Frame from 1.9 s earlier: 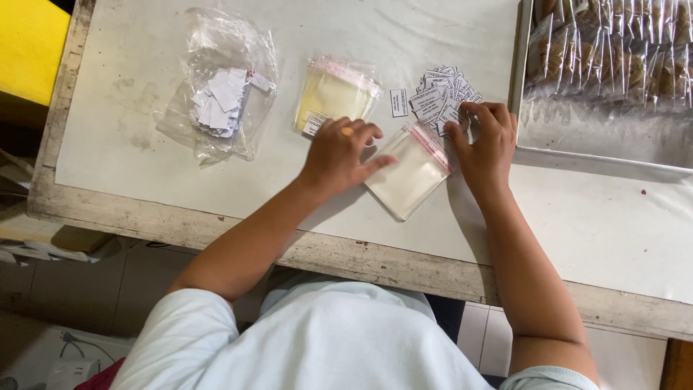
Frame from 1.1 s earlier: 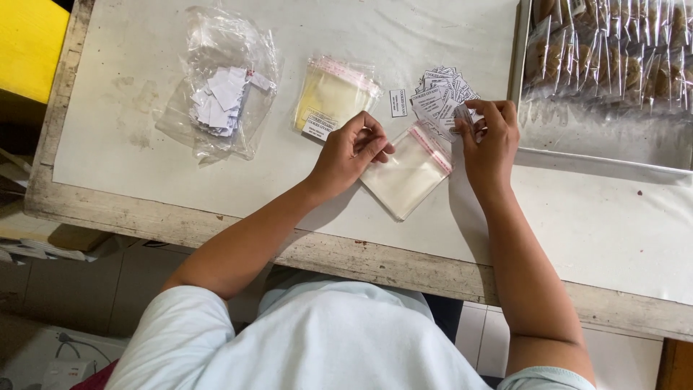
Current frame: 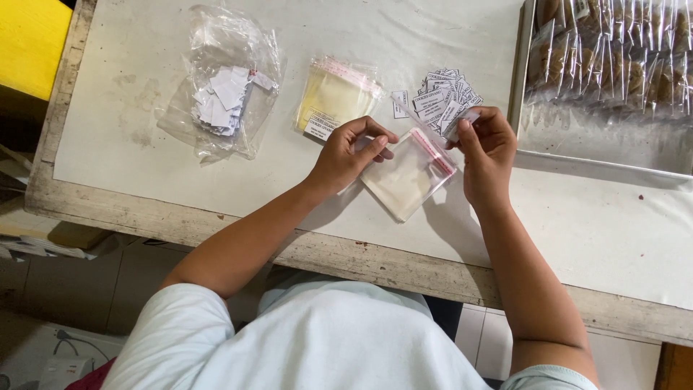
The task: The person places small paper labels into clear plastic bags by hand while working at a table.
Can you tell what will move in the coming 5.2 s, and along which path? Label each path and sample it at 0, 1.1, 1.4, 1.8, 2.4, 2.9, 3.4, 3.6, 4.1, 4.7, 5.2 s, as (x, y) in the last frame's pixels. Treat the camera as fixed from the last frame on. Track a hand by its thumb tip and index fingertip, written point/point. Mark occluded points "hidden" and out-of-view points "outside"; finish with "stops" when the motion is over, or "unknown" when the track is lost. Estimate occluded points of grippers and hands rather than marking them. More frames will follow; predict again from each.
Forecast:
clear plastic bag with pink strip: (403, 163) (401, 161) (403, 156) (403, 159) (402, 162) (397, 171) (396, 173) (394, 173) (389, 166) (409, 157) (410, 162)
small printed paper label: (461, 125) (417, 154) (456, 131) (444, 134) (432, 140) (414, 155) (406, 160) (404, 161) (400, 161) (419, 145) (412, 155)
left hand: (387, 140)/(393, 138) (389, 142)/(391, 123) (390, 144)/(381, 112) (389, 144)/(369, 95) (393, 151)/(377, 100) (398, 163)/(390, 109) (399, 163)/(395, 111) (399, 160)/(391, 112) (395, 150)/(384, 111) (387, 140)/(391, 121) (394, 153)/(396, 127)
right hand: (461, 122)/(464, 119) (408, 156)/(415, 149) (444, 135)/(454, 128) (446, 131)/(460, 123) (431, 149)/(437, 134) (419, 149)/(434, 139) (411, 161)/(415, 154) (409, 164)/(406, 148) (405, 170)/(416, 143) (426, 143)/(439, 133) (419, 160)/(429, 144)

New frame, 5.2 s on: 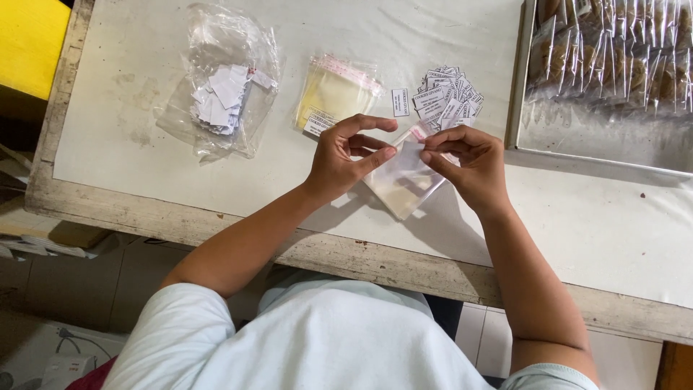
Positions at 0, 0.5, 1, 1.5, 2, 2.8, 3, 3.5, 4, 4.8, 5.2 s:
clear plastic bag with pink strip: (409, 160) (410, 160) (409, 160) (411, 159) (413, 154) (413, 148) (413, 148) (411, 147) (410, 145) stops
small printed paper label: (412, 154) (412, 153) (410, 152) (403, 149) (400, 141) (394, 133) (390, 133) (387, 129) (388, 132) (385, 128) (384, 127)
left hand: (394, 152)/(395, 125) (397, 160)/(395, 133) (396, 158)/(391, 136) (393, 152)/(391, 135) (397, 157)/(394, 121) (386, 143)/(395, 107) (369, 134)/(377, 100) (388, 141)/(390, 114) (389, 142)/(390, 107) stops
right hand: (418, 159)/(429, 143) (420, 150)/(431, 144) (420, 149)/(433, 146) (411, 160)/(408, 155) (421, 155)/(405, 146) (421, 156)/(400, 133) (419, 157)/(398, 132) (416, 157)/(397, 131) (418, 156)/(402, 147) (424, 152)/(406, 137) (429, 142)/(418, 128)

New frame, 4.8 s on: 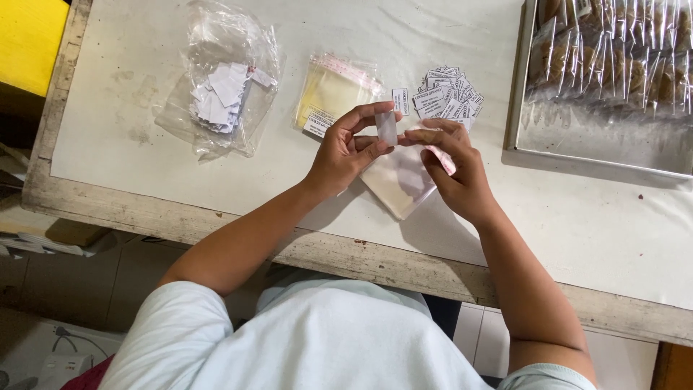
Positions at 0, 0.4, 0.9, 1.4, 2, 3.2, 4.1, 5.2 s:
left hand: (389, 142)/(391, 104) (387, 142)/(389, 104) (392, 150)/(397, 111) (396, 158)/(400, 111) (395, 161)/(400, 113) (388, 152)/(398, 110) (388, 158)/(402, 113) (387, 141)/(394, 115)
right hand: (424, 153)/(407, 137) (429, 142)/(419, 128) (416, 156)/(400, 144) (415, 157)/(399, 146) (410, 160)/(393, 145) (424, 153)/(401, 140) (423, 156)/(399, 143) (426, 148)/(418, 133)

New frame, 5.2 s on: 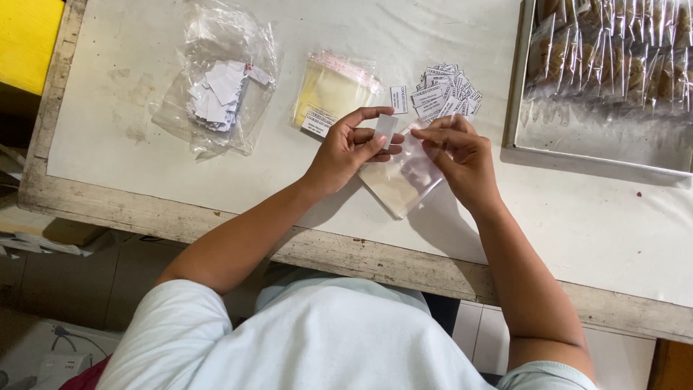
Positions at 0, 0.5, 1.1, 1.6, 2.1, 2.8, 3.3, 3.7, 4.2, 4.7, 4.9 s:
clear plastic bag with pink strip: (412, 145) (414, 147) (417, 127) (418, 121) (417, 119) (418, 120) (419, 120) (418, 122) (413, 125) (340, 100) (339, 96)
small printed paper label: (386, 130) (389, 136) (392, 145) (395, 148) (394, 146) (396, 149) (399, 147) (397, 150) (394, 152) (322, 121) (324, 124)
left hand: (385, 138)/(392, 112) (390, 146)/(401, 122) (384, 142)/(406, 143) (385, 141)/(372, 105) (383, 141)/(368, 108) (386, 147)/(365, 113) (386, 146)/(371, 102) (384, 143)/(364, 107) (380, 142)/(372, 107) (311, 93)/(329, 76) (304, 103)/(323, 82)
right hand: (425, 145)/(417, 131) (425, 147)/(408, 137) (425, 142)/(442, 113) (426, 137)/(458, 103) (425, 137)/(453, 106) (424, 137)/(454, 106) (429, 131)/(458, 104) (424, 136)/(453, 108) (424, 137)/(452, 106) (432, 135)/(461, 107) (432, 134)/(460, 107)

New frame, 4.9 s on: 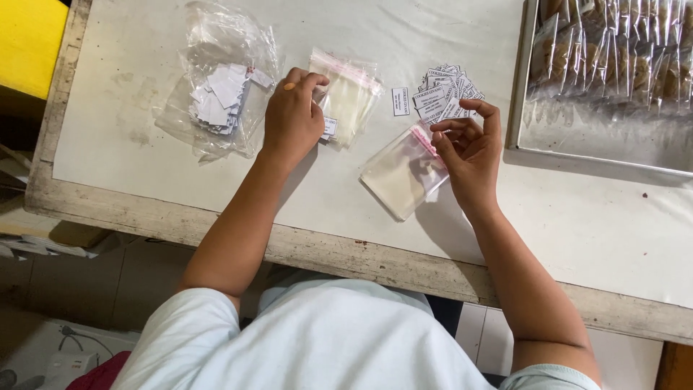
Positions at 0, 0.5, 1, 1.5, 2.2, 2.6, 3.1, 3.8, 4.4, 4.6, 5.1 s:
clear plastic bag with pink strip: (405, 172) (411, 171) (406, 168) (399, 163) (401, 159) (403, 157) (403, 159) (402, 159) stops
small printed paper label: hidden hidden hidden hidden (460, 125) (471, 123) (470, 116) (680, 104) (453, 129) (422, 142) (406, 158)
left hand: (306, 105)/(324, 84) (394, 170)/(382, 154) (383, 154)/(376, 152) (395, 155)/(398, 133) (392, 157)/(391, 122) (391, 154)/(387, 117) (391, 155)/(389, 118) (396, 153)/(392, 121) (392, 153)/(388, 118) (394, 154)/(390, 118) (394, 159)/(396, 124)
right hand: (434, 136)/(462, 109) (457, 124)/(481, 100) (465, 122)/(487, 100) (414, 151)/(423, 125) (451, 128)/(463, 111) (459, 123)/(463, 123) (479, 115)/(479, 112) (629, 101)/outside (446, 138)/(454, 138) (427, 149)/(426, 150) (416, 159)/(417, 155)

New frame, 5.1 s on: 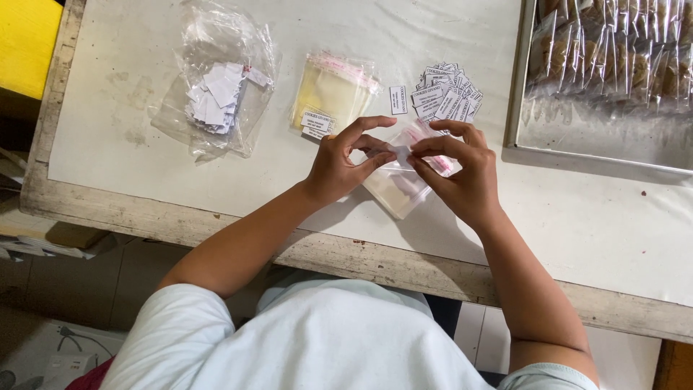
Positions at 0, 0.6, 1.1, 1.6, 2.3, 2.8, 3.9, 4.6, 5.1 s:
clear plastic bag with pink strip: (398, 163) (397, 167) (407, 156) (411, 160) (411, 156) (411, 151) stops
small printed paper label: (405, 156) (401, 160) (418, 137) (404, 145) (394, 141) (383, 141) stops
left hand: (393, 158)/(394, 122) (396, 157)/(387, 117) (390, 144)/(393, 140) (396, 157)/(400, 129) (393, 154)/(392, 118) (395, 162)/(395, 120) (395, 166)/(395, 117) (390, 162)/(396, 112) (391, 163)/(398, 110)
right hand: (415, 158)/(416, 153) (396, 168)/(399, 157) (421, 140)/(429, 135) (404, 158)/(411, 145) (407, 157)/(407, 144) (409, 160)/(399, 149) (416, 159)/(397, 150) (417, 156)/(400, 146) (413, 159)/(393, 147)

